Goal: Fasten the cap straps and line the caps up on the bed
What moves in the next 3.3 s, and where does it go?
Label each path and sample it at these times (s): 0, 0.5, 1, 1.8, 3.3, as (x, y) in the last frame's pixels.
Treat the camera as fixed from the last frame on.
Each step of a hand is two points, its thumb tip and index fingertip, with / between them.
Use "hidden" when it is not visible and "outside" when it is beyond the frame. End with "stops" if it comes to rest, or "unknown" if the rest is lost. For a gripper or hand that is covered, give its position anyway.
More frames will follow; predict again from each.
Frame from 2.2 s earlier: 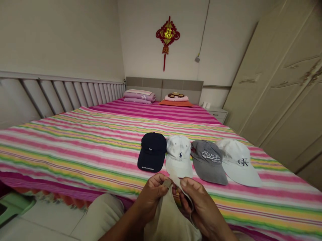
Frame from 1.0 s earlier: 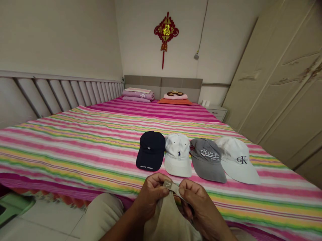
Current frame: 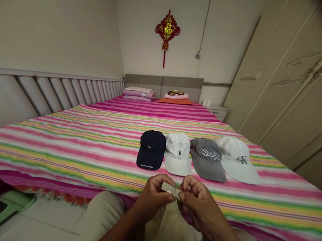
beige baseball cap: (170, 221) (170, 221) (169, 222) (171, 223) (171, 228)
left hand: (175, 199)/(173, 187) (171, 194)/(170, 186) (173, 198)/(173, 190) (178, 200)/(178, 188) (177, 204)/(177, 205)
right hand: (179, 191)/(185, 191) (180, 191)/(183, 201) (180, 194)/(183, 196) (181, 187)/(185, 190) (177, 192)/(188, 202)

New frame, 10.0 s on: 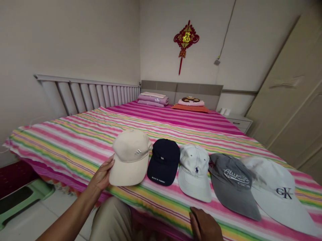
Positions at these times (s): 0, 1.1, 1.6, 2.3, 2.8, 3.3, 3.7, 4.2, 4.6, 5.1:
beige baseball cap: (130, 157) (136, 153) stops
left hand: (117, 163)/(118, 153) (127, 149)/(128, 148) (128, 149)/(130, 149) (121, 172)/(115, 168) (130, 169)/(129, 170) (131, 169)/(130, 169) (131, 169)/(131, 168) (131, 171)/(131, 171) (132, 176)/(133, 174) (134, 177)/(133, 175)
right hand: (193, 216)/(191, 209) (193, 216)/(190, 210) (193, 216)/(191, 210) (202, 199)/(202, 210) (201, 193)/(207, 197) (202, 195)/(208, 199) (202, 196)/(205, 198) (212, 201)/(212, 205) (281, 224)/(286, 231) (280, 220)/(292, 222)

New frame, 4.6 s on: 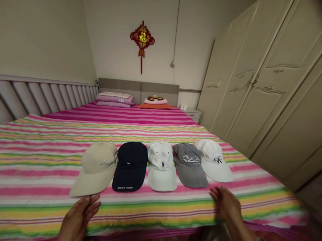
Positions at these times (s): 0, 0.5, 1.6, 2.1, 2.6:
right hand: (218, 184)/(221, 187) (218, 181)/(223, 179) unknown

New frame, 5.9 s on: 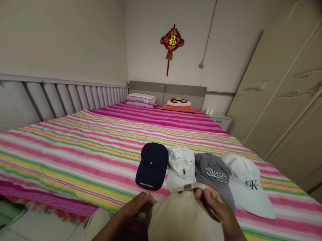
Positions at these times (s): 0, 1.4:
beige baseball cap: (184, 216) (177, 233)
left hand: (155, 192)/(159, 206) (168, 189)/(163, 195)
right hand: (202, 189)/(196, 198) (201, 189)/(203, 203)

